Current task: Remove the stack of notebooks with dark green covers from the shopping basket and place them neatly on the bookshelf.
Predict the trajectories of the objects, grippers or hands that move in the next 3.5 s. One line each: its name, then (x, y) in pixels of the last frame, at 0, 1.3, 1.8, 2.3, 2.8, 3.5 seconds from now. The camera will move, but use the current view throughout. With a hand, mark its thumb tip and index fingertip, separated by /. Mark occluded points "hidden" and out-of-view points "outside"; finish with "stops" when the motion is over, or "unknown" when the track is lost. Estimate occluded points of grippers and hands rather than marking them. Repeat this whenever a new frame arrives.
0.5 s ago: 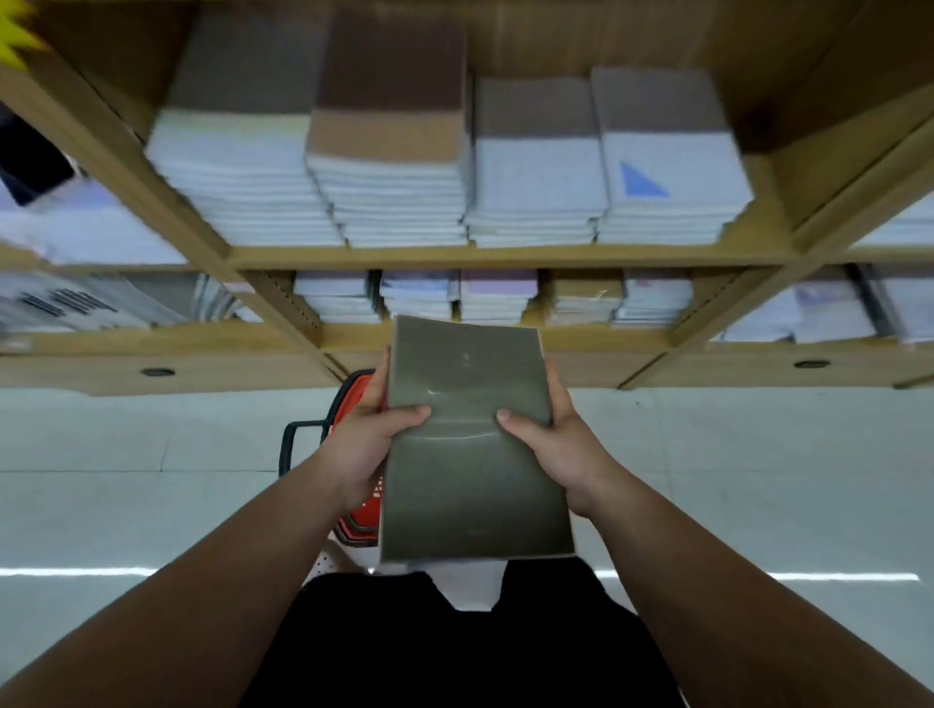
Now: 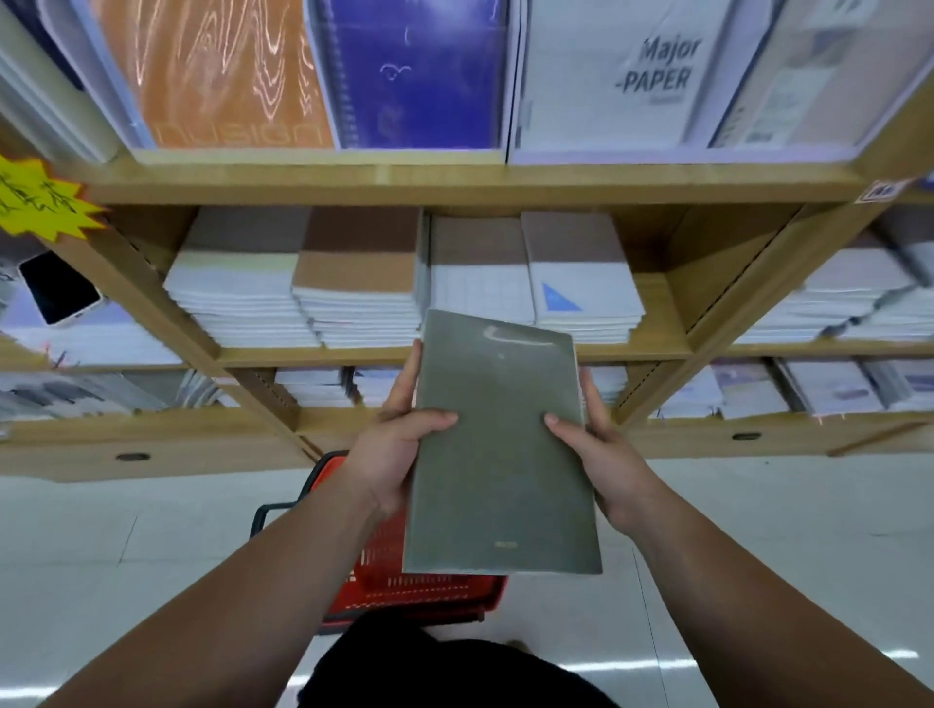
stack of dark green notebooks: (499, 441) (485, 282) (487, 286) (476, 263) stops
left hand: (454, 423)/(430, 344) (455, 340)/(429, 309) (448, 342)/(430, 314) (466, 332)/(429, 317) (456, 319)/(443, 320) (567, 337)/(577, 328)
right hand: (546, 416)/(580, 362) (513, 267)/(525, 248) (523, 330)/(538, 312) (521, 285)/(533, 272) (519, 280)/(534, 267) (586, 319)/(627, 279)

